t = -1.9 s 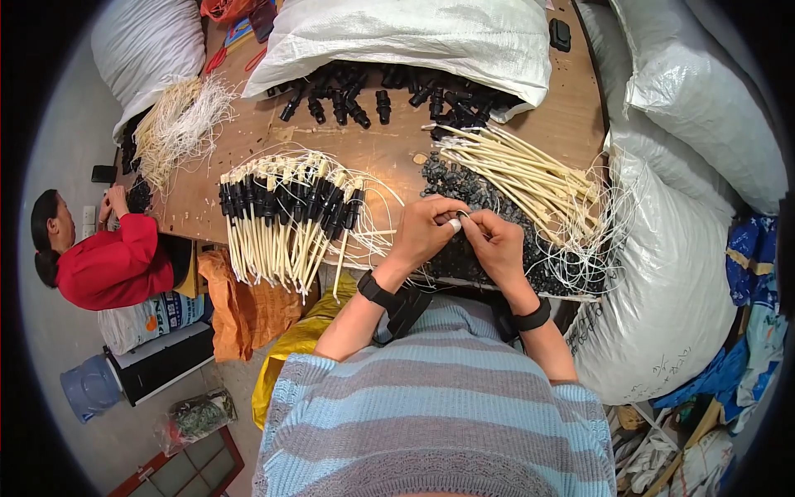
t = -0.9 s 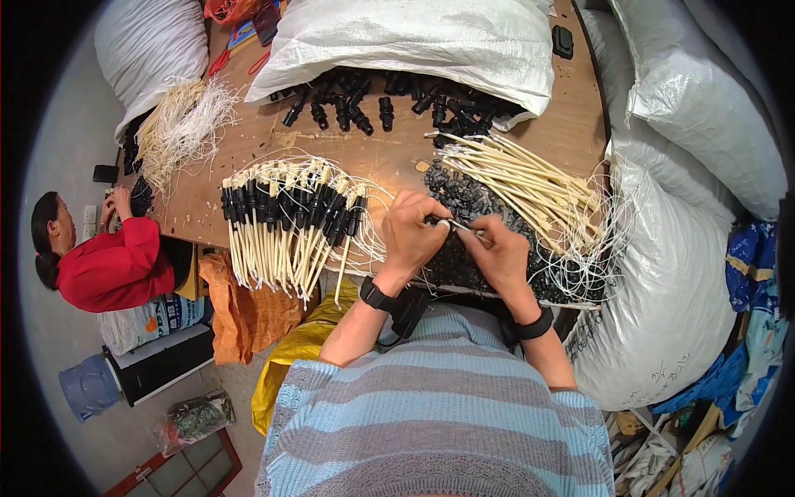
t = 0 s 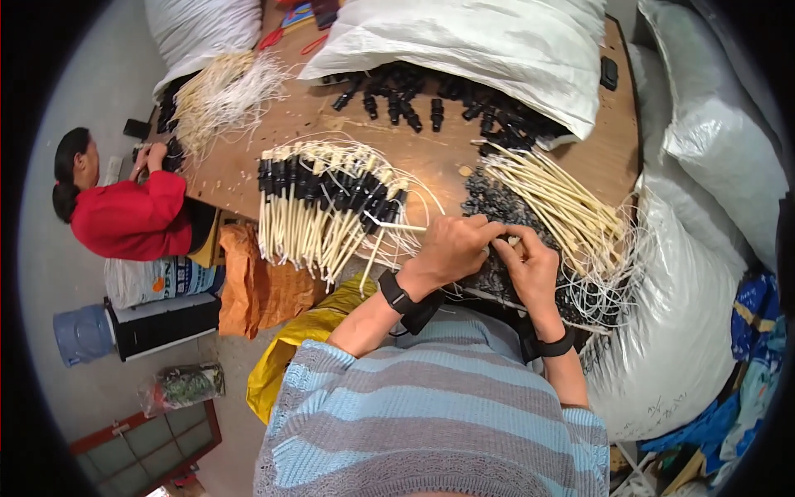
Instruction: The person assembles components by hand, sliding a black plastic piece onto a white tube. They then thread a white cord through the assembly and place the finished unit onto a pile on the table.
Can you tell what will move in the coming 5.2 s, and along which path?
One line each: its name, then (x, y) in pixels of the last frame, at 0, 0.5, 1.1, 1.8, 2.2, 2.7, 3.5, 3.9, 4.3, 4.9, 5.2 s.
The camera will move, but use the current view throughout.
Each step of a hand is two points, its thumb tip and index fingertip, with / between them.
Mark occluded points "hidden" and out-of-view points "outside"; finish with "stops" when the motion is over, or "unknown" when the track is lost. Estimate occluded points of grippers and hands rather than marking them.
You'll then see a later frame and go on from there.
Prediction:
black plastic fitting: hidden hidden hidden (475, 224) (470, 220) (482, 214) (476, 226) (486, 237) (477, 225) (477, 229) (477, 238)
white tube with cord: hidden hidden hidden (502, 242) (524, 213) (508, 192) (498, 222) (498, 235) (504, 214) (504, 218) (496, 233)
black plastic fitting: hidden hidden (462, 148) (440, 152) stops
left hand: (481, 247)/(499, 227) (436, 189)/(447, 164) (446, 159)/(455, 142) (458, 220)/(487, 214) (479, 236)/(487, 212) (490, 224)/(493, 216) (456, 234)/(477, 216) (468, 241)/(489, 230) (475, 238)/(486, 217) (470, 242)/(482, 224) (458, 245)/(477, 226)
right hand: (494, 246)/(505, 240) (489, 250)/(497, 235) (551, 224)/(553, 215) (531, 246)/(528, 226) (567, 230)/(558, 226) (487, 252)/(494, 241) (506, 239)/(508, 239) (498, 243)/(500, 241) (498, 251)/(498, 244) (502, 252)/(502, 245) (506, 249)/(504, 244)

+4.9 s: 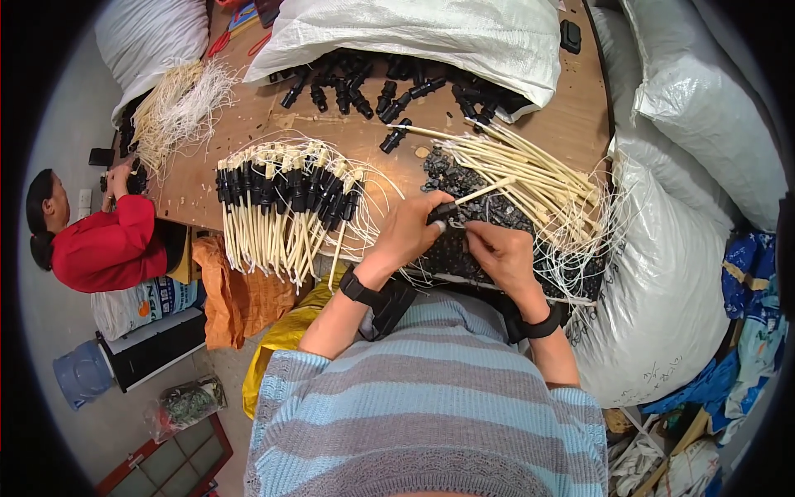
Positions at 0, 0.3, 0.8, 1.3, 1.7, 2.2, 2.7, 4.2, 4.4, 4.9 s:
black plastic fitting: (442, 211) (443, 220) hidden hidden hidden hidden (461, 243) hidden hidden (452, 221)
white tube with cord: (470, 196) (463, 214) hidden hidden hidden (424, 255) (446, 247) (454, 218) (454, 220) (438, 220)
left hand: (436, 225)/(448, 205) (424, 230)/(442, 208) (432, 249)/(449, 221) (376, 263)/(349, 238) (374, 275)/(374, 272) (397, 273)/(403, 268) (409, 196)/(416, 184) (442, 208)/(448, 202) (435, 205)/(444, 196) (415, 179)/(424, 169)
right hand: (471, 233)/(470, 225) (474, 229)/(471, 224) (447, 243)/(439, 228) (383, 248)/(386, 241) (386, 259)/(386, 252) (413, 266)/(406, 258) (472, 233)/(474, 232) (453, 211)/(455, 216) (452, 213)/(451, 218) (464, 208)/(463, 218)

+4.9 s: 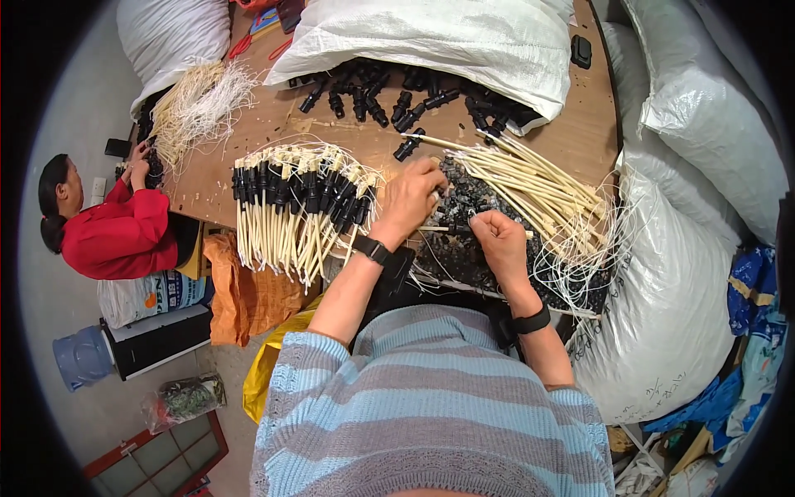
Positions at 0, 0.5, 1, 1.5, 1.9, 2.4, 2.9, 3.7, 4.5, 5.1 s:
white tube with cord: (447, 229) (458, 231) (448, 232) (446, 233) (450, 235) (451, 238) (424, 242) hidden hidden hidden
left hand: (427, 187)/(436, 179) (459, 224)/(467, 207) (432, 209)/(433, 193) (413, 184)/(422, 170) (463, 232)/(480, 221) (443, 224)/(445, 214) (444, 246)/(459, 227) (381, 246)/(380, 233) (270, 180)/(252, 160) (271, 196)/(239, 171)
right hand: (472, 218)/(472, 228) (470, 220)/(472, 226) (473, 222)/(476, 227) (474, 223)/(477, 227) (474, 229)/(470, 226) (460, 238)/(461, 232) (483, 235)/(475, 222) (398, 237)/(391, 223) (380, 246)/(406, 196) (335, 208)/(361, 176)

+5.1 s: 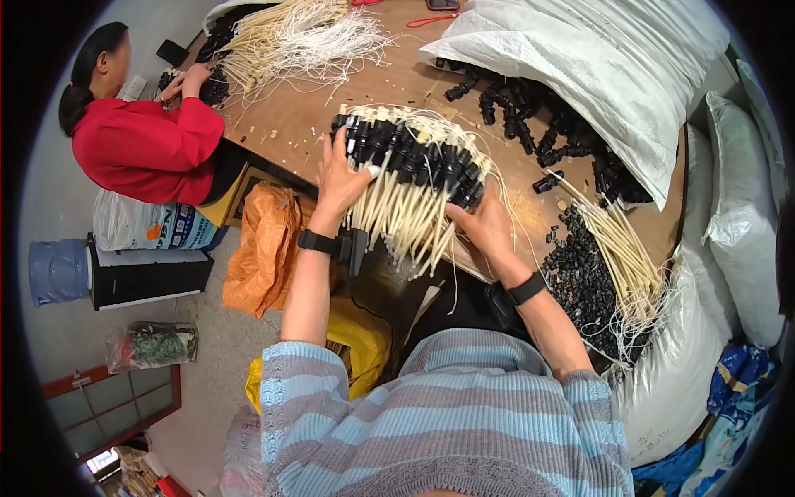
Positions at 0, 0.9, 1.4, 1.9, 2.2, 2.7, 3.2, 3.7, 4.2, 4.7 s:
black plastic fitting: (548, 181) (545, 171) (564, 257) (542, 235) (544, 238) (548, 244) (555, 262) (552, 266) stops
white tube with cord: hidden hidden (607, 260) (572, 263) (546, 257) (562, 237) (543, 258) (546, 265) (530, 269) (532, 267)
left hand: (372, 169)/(341, 126) (535, 190)/(553, 186) (550, 255)/(569, 248) (529, 232)/(552, 225) (566, 269)/(585, 264) (545, 254)/(551, 241) (532, 260)/(556, 249) (544, 265)/(556, 261) (521, 229)/(535, 214) (532, 237)/(539, 225)
right hand: (446, 209)/(477, 186) (551, 263)/(556, 251) (623, 259)/(630, 260) (592, 287)/(592, 279) (589, 271)/(594, 269) (562, 274)/(568, 266) (567, 269)/(568, 263) (560, 273)/(562, 264) (561, 268)/(556, 266) (562, 264)/(559, 270)

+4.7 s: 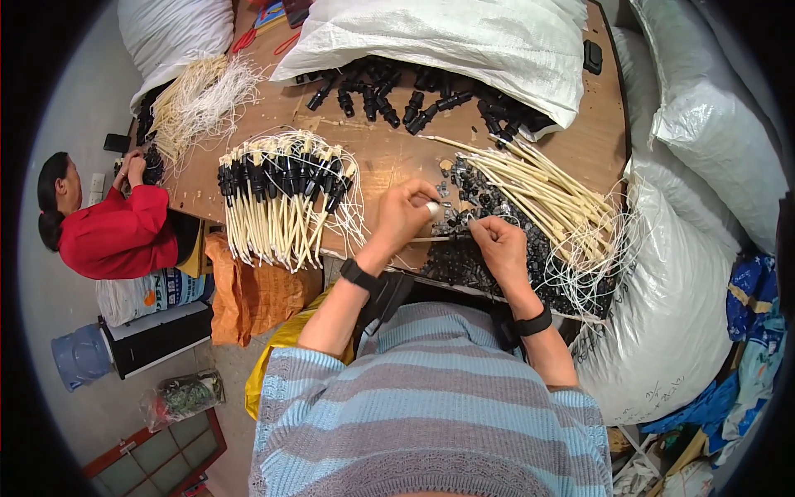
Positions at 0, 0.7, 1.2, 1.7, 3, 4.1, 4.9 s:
black plastic fitting: (460, 236) (461, 236) (462, 237) (345, 183) hidden (355, 186) (355, 186)
white tube with cord: (440, 239) (443, 239) (426, 243) (336, 213) hidden (339, 225) (339, 225)
black plastic fitting: (421, 119) (421, 119) (421, 119) (421, 119) (399, 193) (432, 234) (450, 244)
white tube with cord: hidden hidden hidden hidden (459, 205) (422, 236) (439, 248)
left hand: (433, 208)/(436, 192) (444, 224)/(448, 208) (448, 244)/(461, 224) (352, 193)/(343, 175) (396, 194)/(415, 178) (420, 244)/(433, 219) (440, 251)/(447, 245)
right hand: (473, 226)/(474, 232) (465, 229)/(462, 228) (469, 239)/(470, 228) (444, 265)/(452, 248) (501, 229)/(501, 217) (471, 236)/(469, 231) (458, 253)/(456, 240)

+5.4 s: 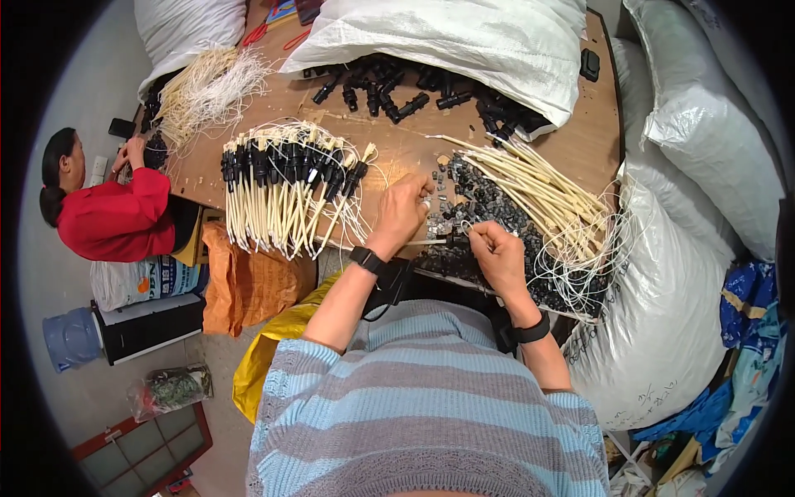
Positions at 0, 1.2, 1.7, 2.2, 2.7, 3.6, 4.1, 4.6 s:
black plastic fitting: (457, 241) (464, 234) (471, 230) (354, 176) stops
white tube with cord: (437, 242) (438, 230) (417, 232) (340, 206) (339, 209) stops
black plastic fitting: (390, 108) (390, 108) (390, 108) (390, 108) (422, 136) (454, 209) (426, 195) (439, 212)
white tube with cord: hidden hidden hidden hidden (506, 198) (492, 219) (426, 198) (423, 215)
left hand: (423, 201)/(429, 186) (450, 235)/(467, 217) (446, 237)/(463, 222) (350, 175)/(344, 156) (419, 137)/(418, 126) (440, 214)/(466, 202) (423, 208)/(428, 203) (421, 223)/(443, 201)
right hand: (471, 232)/(471, 234) (484, 233)/(479, 229) (463, 242)/(472, 229) (446, 255)/(448, 238) (535, 227)/(544, 220) (505, 232)/(508, 205) (478, 234)/(482, 231) (475, 221)/(477, 226)

